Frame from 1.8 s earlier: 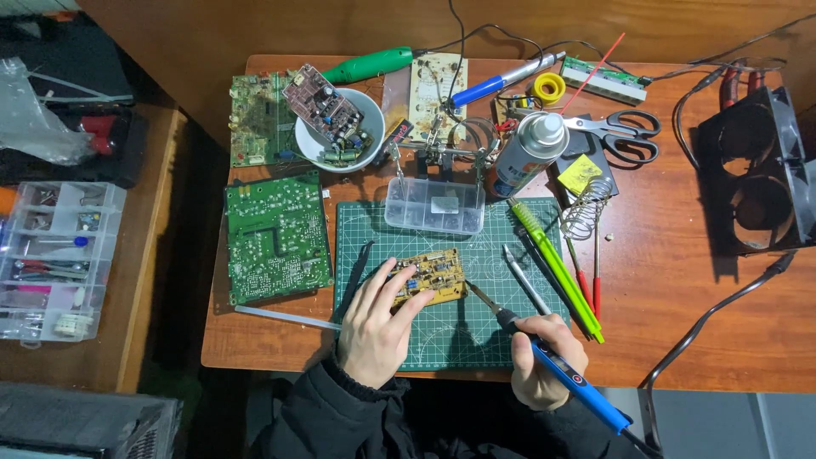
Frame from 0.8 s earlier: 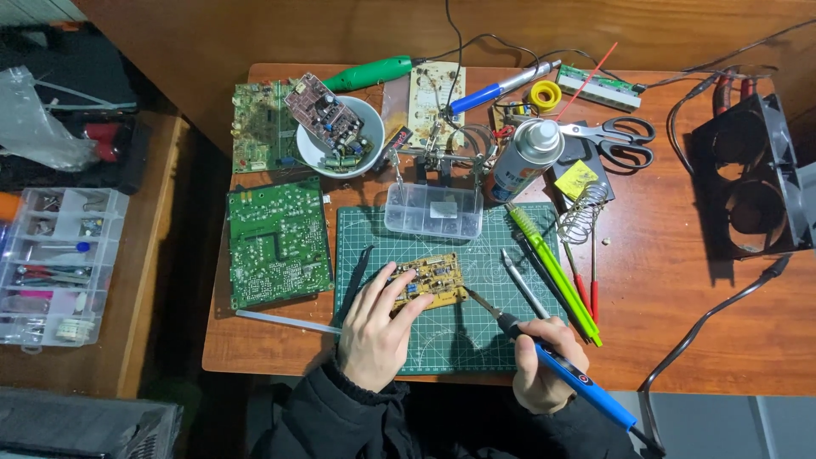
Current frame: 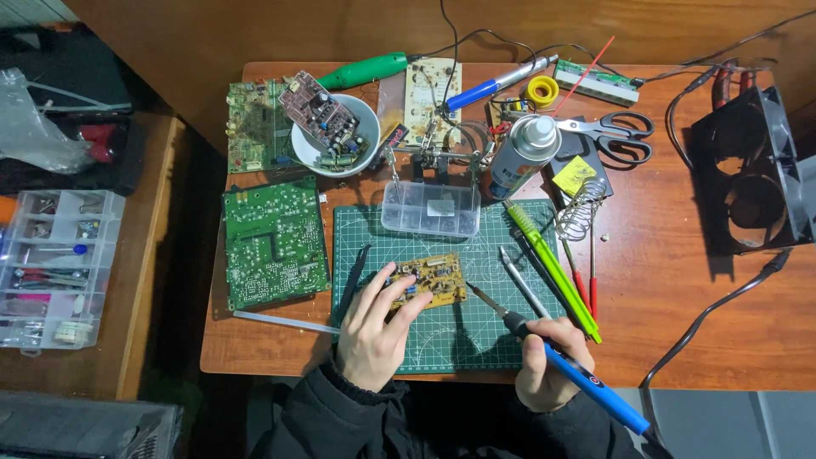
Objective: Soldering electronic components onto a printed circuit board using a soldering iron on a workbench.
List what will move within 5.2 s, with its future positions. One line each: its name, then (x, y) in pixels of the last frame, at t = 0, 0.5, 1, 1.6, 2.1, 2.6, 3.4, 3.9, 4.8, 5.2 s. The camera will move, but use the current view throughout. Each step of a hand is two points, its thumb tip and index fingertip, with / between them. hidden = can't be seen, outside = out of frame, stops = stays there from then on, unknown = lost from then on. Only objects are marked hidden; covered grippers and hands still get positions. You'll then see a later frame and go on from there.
blue soldering iron: (560, 361) (570, 367) (569, 366) (558, 368) (546, 361) (546, 359) (537, 360) (540, 361) (548, 366) (548, 366)
left hand: (413, 305)/(429, 294) (410, 304)/(429, 303) (412, 307)/(430, 304) (419, 309)/(426, 302) (422, 308)/(420, 285) (432, 318)/(427, 291) stops
right hand: (537, 337)/(532, 326) (548, 343)/(545, 338) (543, 340)/(544, 337) (529, 348)/(530, 331) (509, 342)/(515, 323) (512, 333)/(528, 327) (504, 338)/(517, 334) (505, 336)/(519, 336) (512, 339)/(522, 335) (512, 337)/(523, 337)

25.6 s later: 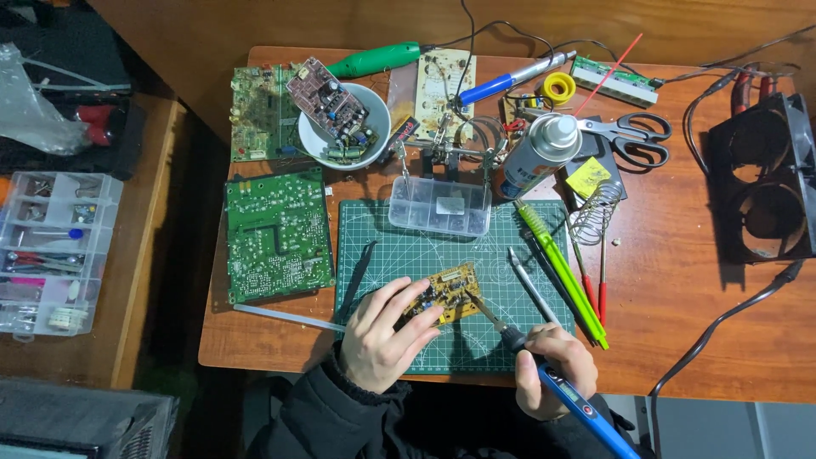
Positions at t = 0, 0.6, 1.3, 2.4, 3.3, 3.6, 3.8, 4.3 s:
right hand: (523, 350)/(527, 349) (521, 346)/(527, 345) (527, 347)/(531, 345) (530, 350)/(534, 345) (545, 375)/(542, 354) (529, 361)/(529, 344) stops

